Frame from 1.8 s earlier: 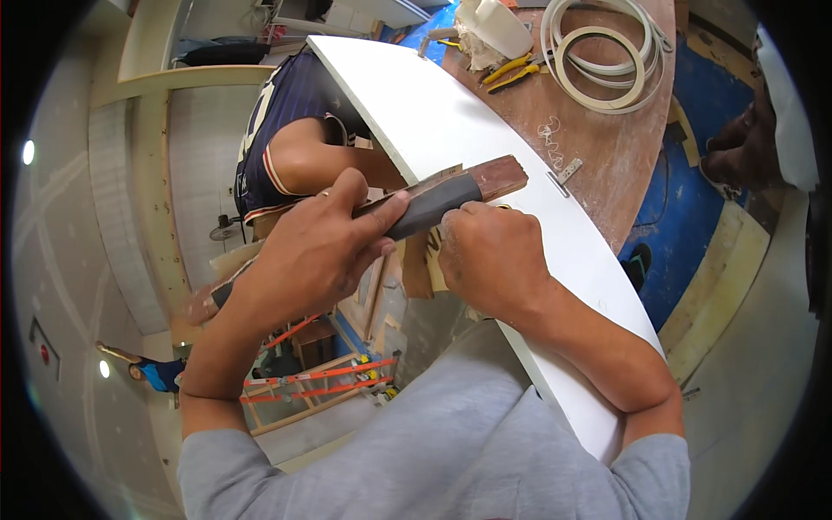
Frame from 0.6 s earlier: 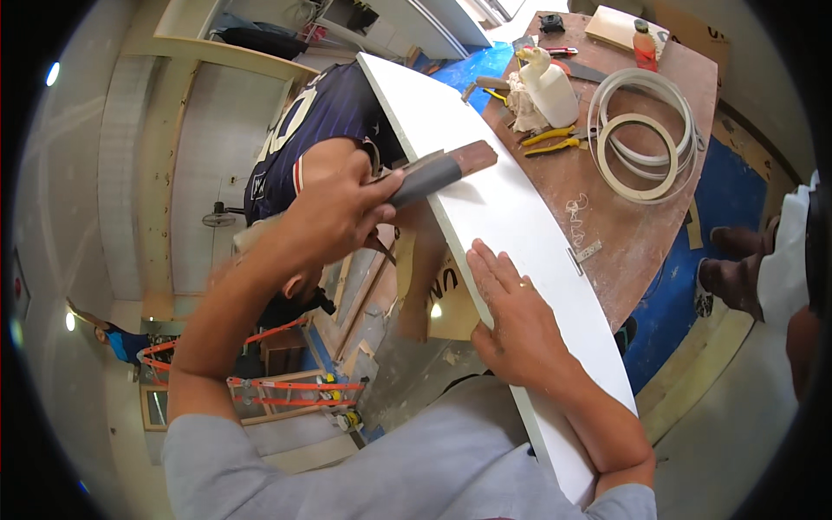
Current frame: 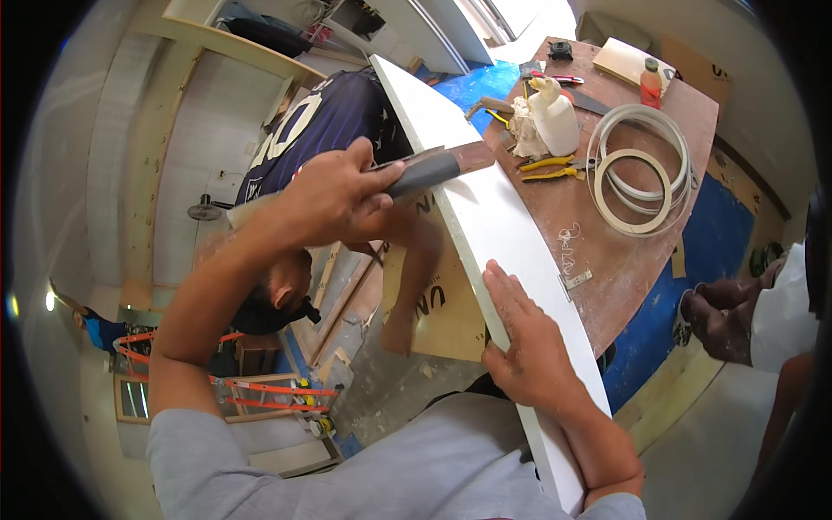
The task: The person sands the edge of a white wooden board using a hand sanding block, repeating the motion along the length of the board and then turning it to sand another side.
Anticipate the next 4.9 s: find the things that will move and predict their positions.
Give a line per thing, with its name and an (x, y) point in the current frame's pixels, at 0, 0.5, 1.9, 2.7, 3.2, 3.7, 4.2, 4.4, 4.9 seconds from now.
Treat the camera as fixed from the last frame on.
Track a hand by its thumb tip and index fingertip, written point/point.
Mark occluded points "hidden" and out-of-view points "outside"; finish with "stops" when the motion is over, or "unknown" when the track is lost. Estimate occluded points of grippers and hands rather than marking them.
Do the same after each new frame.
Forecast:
white wooden board: (501, 247) (476, 230) (498, 290) (504, 313) (538, 336) (540, 329) (537, 334) (539, 331) (501, 261)
wooden sanding block with dark sandpaper: (354, 192) (345, 73) (383, 335) (353, 283) (411, 323) (391, 288) (390, 267) (402, 352) (355, 292)
left hand: (382, 195)/(404, 163) (375, 73)/(374, 61) (381, 317)/(385, 285) (353, 284)/(356, 244) (472, 339)/(497, 308) (442, 295)/(462, 271) (432, 278)/(453, 261) (413, 363)/(457, 332) (359, 294)/(356, 263)
right hand: (491, 351)/(489, 270) (492, 349)/(491, 266) (498, 295)/(479, 223) (523, 410)/(509, 354) (526, 431)/(522, 412) (517, 434)/(520, 419) (510, 436)/(514, 422) (518, 434)/(524, 416) (500, 303)/(500, 230)

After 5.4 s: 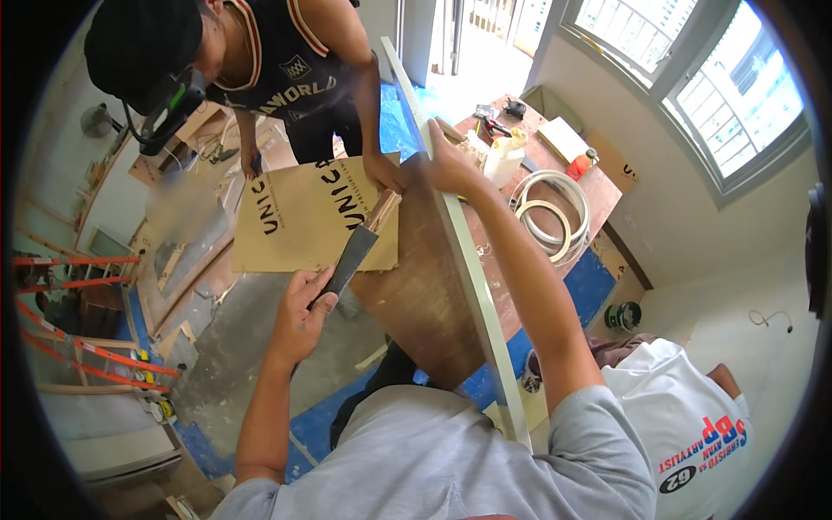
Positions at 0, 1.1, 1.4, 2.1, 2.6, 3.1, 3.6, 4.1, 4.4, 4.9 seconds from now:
white wooden board: (452, 221) (470, 248) (467, 246) (480, 286) (476, 283) (468, 264) (459, 218) (471, 209) (472, 203) (459, 198)
wooden sanding block with dark sandpaper: (331, 286) (376, 328) (379, 336) (362, 342) (349, 344) (299, 280) (351, 157) (367, 69) (353, 65) (349, 39)
left hand: (336, 297)/(333, 267) (385, 339)/(382, 310) (390, 347)/(388, 317) (370, 352)/(366, 316) (357, 362)/(352, 325) (301, 314)/(294, 265) (388, 175)/(404, 146) (402, 85)/(399, 76) (400, 91)/(403, 82) (389, 55)/(391, 47)
right hand: (423, 161)/(436, 121) (477, 225)/(488, 190) (480, 258)/(485, 202) (499, 336)/(507, 265) (491, 336)/(500, 267) (478, 332)/(487, 264) (440, 238)/(451, 185) (439, 247)/(448, 185) (443, 241)/(451, 183) (432, 251)/(440, 189)

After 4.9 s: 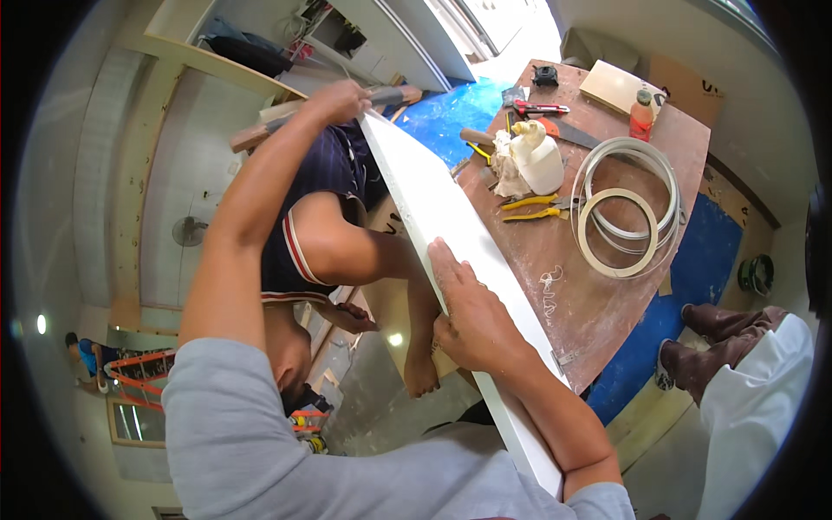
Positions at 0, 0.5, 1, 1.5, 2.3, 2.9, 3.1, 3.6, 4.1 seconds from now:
white wooden board: (468, 247) (477, 238) (476, 236) (474, 236) (486, 245) (486, 248) (476, 265) (488, 263) (495, 263)
wooden sanding block with dark sandpaper: (325, 110) (333, 114) (329, 161) (322, 130) (330, 170) (318, 182) (324, 142) (343, 179) (348, 233)
left hand: (370, 102)/(372, 91) (370, 112)/(373, 101) (374, 154)/(382, 134) (365, 134)/(371, 126) (368, 172)/(379, 154) (365, 187)/(378, 168) (379, 143)/(380, 135) (382, 184)/(396, 163) (378, 234)/(406, 204)

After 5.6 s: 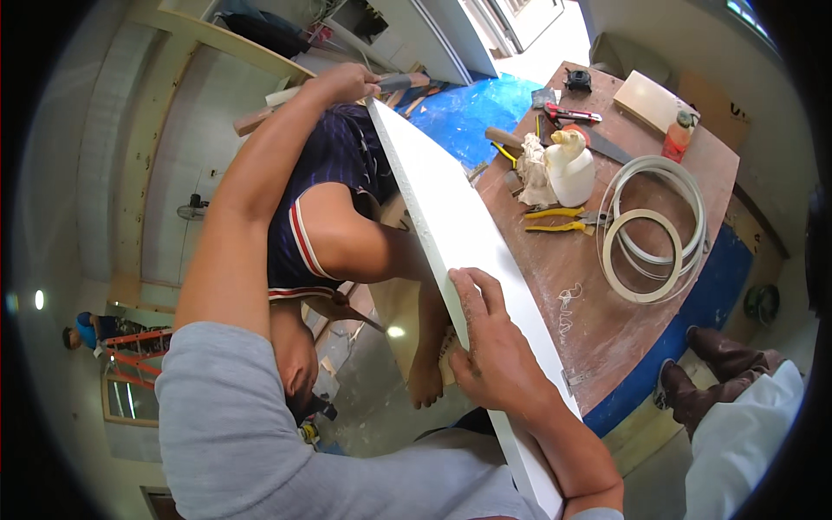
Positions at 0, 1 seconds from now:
white wooden board: (474, 253) (494, 252)
wooden sanding block with dark sandpaper: (331, 94) (305, 145)
left hand: (372, 86)/(371, 77) (351, 146)/(362, 124)
right hand: (458, 352)/(458, 277) (468, 341)/(469, 262)

